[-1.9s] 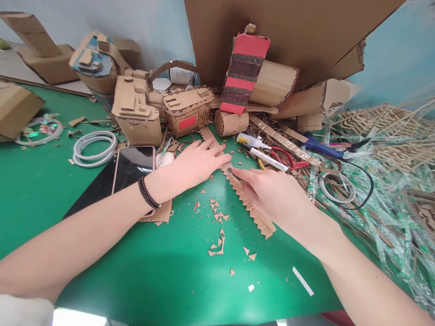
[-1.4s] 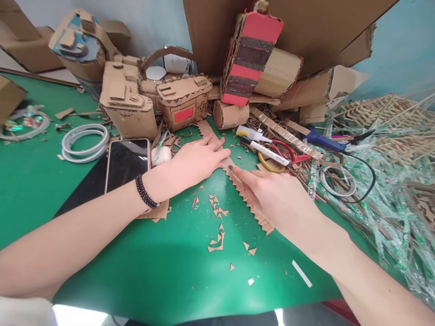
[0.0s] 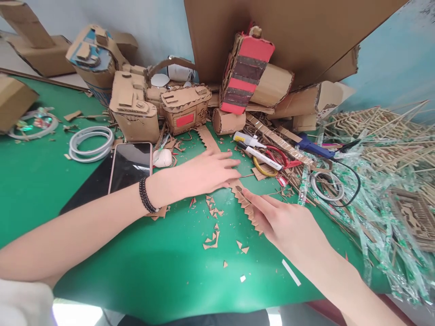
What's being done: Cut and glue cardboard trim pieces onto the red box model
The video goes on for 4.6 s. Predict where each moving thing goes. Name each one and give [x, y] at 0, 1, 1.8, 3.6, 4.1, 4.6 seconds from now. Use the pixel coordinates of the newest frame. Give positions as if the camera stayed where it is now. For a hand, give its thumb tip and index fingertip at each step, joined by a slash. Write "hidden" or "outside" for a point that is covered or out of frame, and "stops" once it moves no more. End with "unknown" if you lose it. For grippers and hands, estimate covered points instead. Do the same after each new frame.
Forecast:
serrated cardboard strip: [235, 187] [235, 188] [237, 189] [222, 160] stops
yellow utility knife: [265, 214] [265, 209] [269, 226] [266, 233] [271, 244] [275, 241]
left hand: [229, 180]/[236, 176] [226, 177]/[237, 183] [232, 179]/[237, 183] [240, 193]/[241, 196] [239, 195]/[243, 197] [244, 199]/[244, 202]
right hand: [256, 209]/[242, 191] [256, 204]/[241, 190] [262, 220]/[247, 198] [267, 226]/[247, 202] [272, 237]/[252, 214] [272, 235]/[251, 209]

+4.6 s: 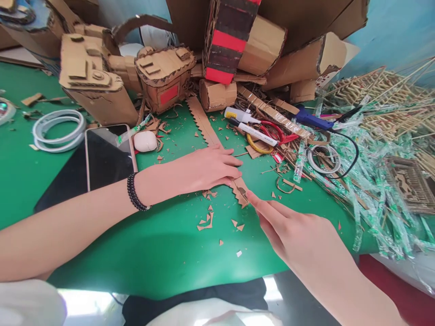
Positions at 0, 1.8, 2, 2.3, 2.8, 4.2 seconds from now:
yellow utility knife: [268, 218] [267, 216] [268, 218] [269, 227] [278, 232] [269, 238]
right hand: [266, 213]/[244, 189] [261, 209]/[247, 194] [262, 209]/[244, 190] [270, 219]/[247, 200] [274, 227]/[259, 202] [266, 222]/[247, 205]

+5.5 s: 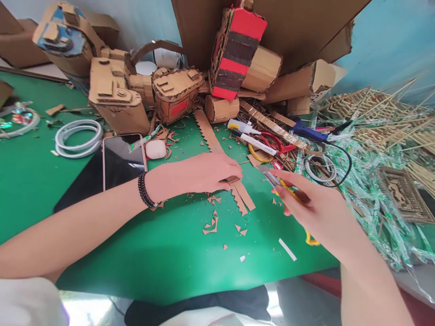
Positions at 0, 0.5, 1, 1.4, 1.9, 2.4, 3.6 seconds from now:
serrated cardboard strip: [213, 148] [222, 165] [215, 151] [221, 163] stops
plain cardboard strip: [218, 146] [229, 165] [220, 149] [226, 161] stops
yellow utility knife: [294, 201] [269, 192] [277, 199] [273, 215] [274, 219] [274, 224] [266, 228]
left hand: [235, 188]/[238, 185] [247, 149]/[238, 149] [222, 193]/[235, 184] [222, 208]/[232, 192] [223, 207]/[232, 192] [222, 208]/[232, 193] [219, 216]/[233, 200]
right hand: [280, 191]/[272, 176] [259, 175]/[253, 160] [261, 192]/[249, 181] [268, 212]/[250, 200] [266, 214]/[249, 202] [267, 216]/[248, 203] [264, 222]/[247, 204]

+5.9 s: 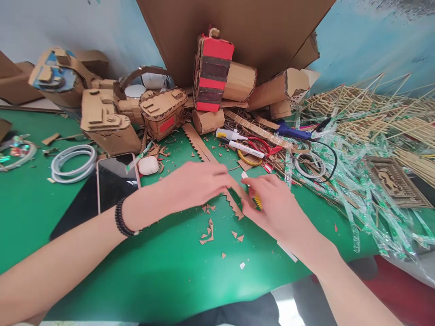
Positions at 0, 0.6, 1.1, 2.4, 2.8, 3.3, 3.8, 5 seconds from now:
serrated cardboard strip: [205, 159] [226, 176] [213, 222] [208, 224] [214, 225] [222, 225] [212, 220] [126, 135]
plain cardboard strip: [211, 157] [233, 167] [224, 219] [223, 224] [234, 226] [246, 226] [247, 217] [227, 201]
yellow utility knife: [256, 199] [273, 217] stops
right hand: [247, 198]/[242, 184] [269, 196]/[266, 175] [224, 150]/[218, 165] [217, 174]/[209, 180] [220, 173]/[220, 185] [223, 170]/[225, 185] [231, 162]/[241, 173] [229, 172]/[226, 177]

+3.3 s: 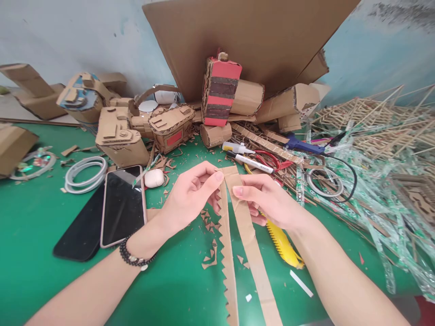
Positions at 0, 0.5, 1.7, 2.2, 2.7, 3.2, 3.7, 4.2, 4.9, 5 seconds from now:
serrated cardboard strip: [227, 254] [217, 246] [135, 153] [101, 165] [114, 165] [183, 82] [235, 100] stops
plain cardboard strip: [254, 254] [254, 243] [231, 221] stops
left hand: [231, 174]/[221, 186] [216, 158]/[205, 171] unknown
right hand: [229, 189]/[231, 204] [238, 181]/[249, 192] [236, 192]/[232, 195] [229, 192]/[221, 189] [243, 178]/[238, 179] [226, 198]/[224, 196] [229, 202]/[228, 206] [233, 201]/[235, 203] [229, 197]/[228, 198] [228, 197]/[228, 198]

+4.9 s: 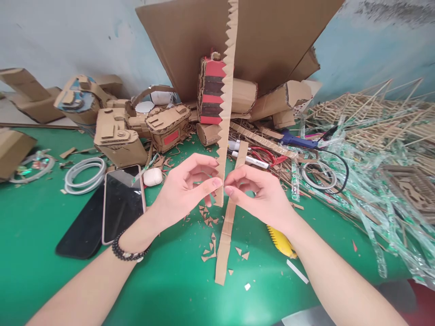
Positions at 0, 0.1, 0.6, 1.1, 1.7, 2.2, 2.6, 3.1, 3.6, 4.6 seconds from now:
serrated cardboard strip: [227, 100] [228, 100] [232, 111] [226, 127] [222, 129] [227, 136] [261, 123] [304, 170] [296, 153] [342, 142]
red box model with dark stripes: [213, 91] [213, 91] [213, 91] [213, 91] [213, 91] [213, 91] [213, 91] [213, 91] [213, 91] [210, 76]
left hand: [224, 182]/[218, 168] [224, 183]/[219, 168] [227, 189]/[220, 174] [228, 189]/[220, 174] [222, 180]/[219, 168] [223, 186]/[221, 174] [228, 199]/[227, 188] [210, 166]/[204, 159] [202, 161]/[194, 154] [222, 93]/[194, 69]
right hand: [224, 190]/[224, 192] [224, 191]/[224, 192] [227, 192]/[230, 195] [237, 182]/[239, 189] [225, 187]/[223, 189] [230, 183]/[223, 186] [254, 151]/[247, 154] [242, 169]/[242, 148] [249, 156]/[239, 159] [265, 147]/[253, 150]

